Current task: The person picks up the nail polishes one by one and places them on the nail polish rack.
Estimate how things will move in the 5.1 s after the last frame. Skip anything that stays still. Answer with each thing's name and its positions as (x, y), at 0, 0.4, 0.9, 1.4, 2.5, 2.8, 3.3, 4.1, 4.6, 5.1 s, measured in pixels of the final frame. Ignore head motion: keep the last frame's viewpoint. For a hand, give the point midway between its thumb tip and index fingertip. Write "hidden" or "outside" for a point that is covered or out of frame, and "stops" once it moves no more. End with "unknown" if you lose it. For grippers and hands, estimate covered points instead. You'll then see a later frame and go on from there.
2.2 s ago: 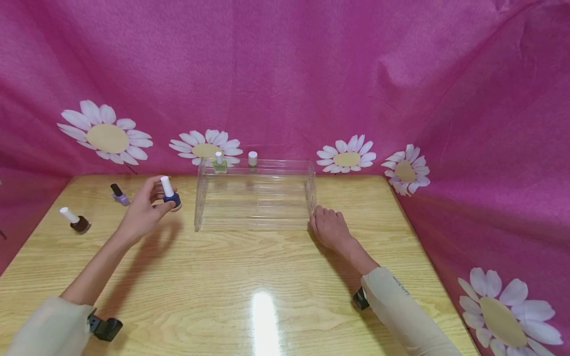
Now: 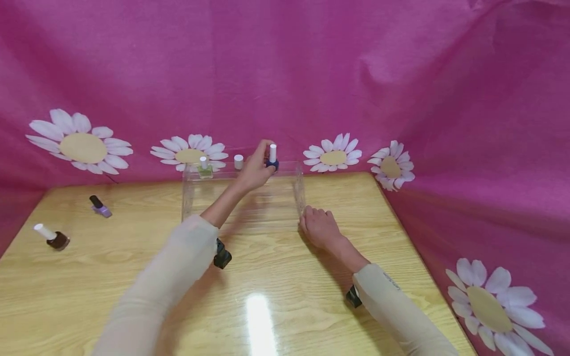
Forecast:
navy blue nail polish with white cap: (273, 159) (280, 158) (284, 157) (284, 159) stops
left hand: (279, 158) (286, 156) (290, 156) (290, 158) (289, 161) (285, 161) (262, 172) (162, 203) (97, 224) (57, 239)

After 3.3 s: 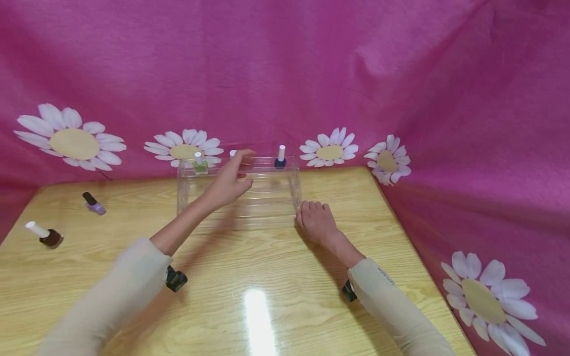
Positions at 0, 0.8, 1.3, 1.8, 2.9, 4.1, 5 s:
dark brown nail polish with white cap: (46, 235) (46, 235) (46, 235) (46, 235) (46, 234) (73, 229) (116, 200)
left hand: (258, 168) (156, 200) (90, 221) (50, 237) (56, 230) (91, 223) (126, 194)

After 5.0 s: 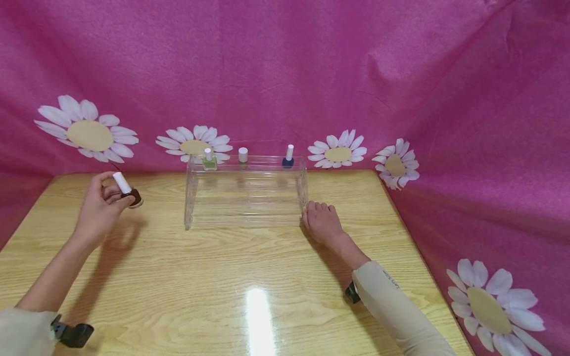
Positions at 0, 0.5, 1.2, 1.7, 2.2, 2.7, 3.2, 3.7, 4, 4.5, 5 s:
dark brown nail polish with white cap: (128, 192) (143, 183) (178, 174) (195, 171) (204, 170) (207, 170) (208, 173) stops
left hand: (137, 187) (153, 178) (185, 169) (204, 167) (210, 165) (214, 166) (216, 170) (215, 172) (212, 171) (186, 174) (138, 179)

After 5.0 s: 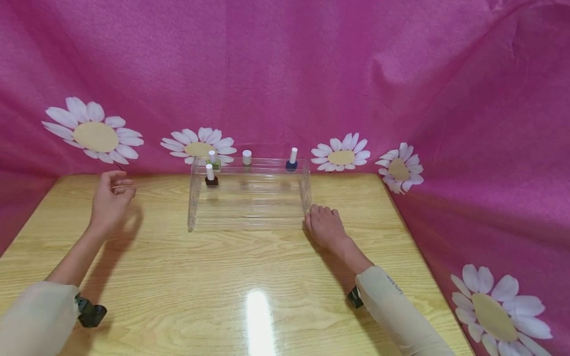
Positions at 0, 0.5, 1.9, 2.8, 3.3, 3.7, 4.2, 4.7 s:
lavender nail polish with black cap: (110, 195) (110, 195) (111, 194) (114, 200) (122, 191) (135, 183) (154, 174) (178, 174)
left hand: (142, 180) (105, 188) (124, 190) (128, 197) (137, 190) (147, 182) (166, 173) (191, 174)

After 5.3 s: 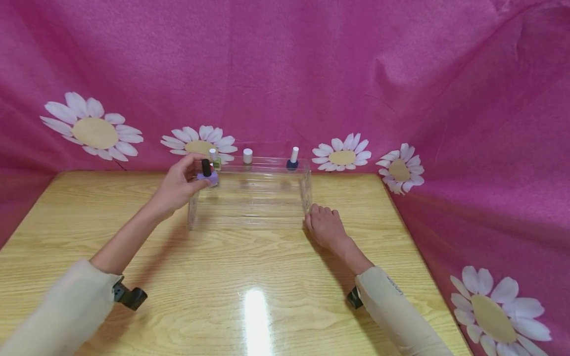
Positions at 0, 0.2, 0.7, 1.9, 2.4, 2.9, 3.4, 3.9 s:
lavender nail polish with black cap: (208, 173) (220, 174) (240, 174) (245, 176) stops
left hand: (218, 173) (231, 173) (249, 173) (252, 176) (253, 180) (253, 179) (250, 177) (246, 180)

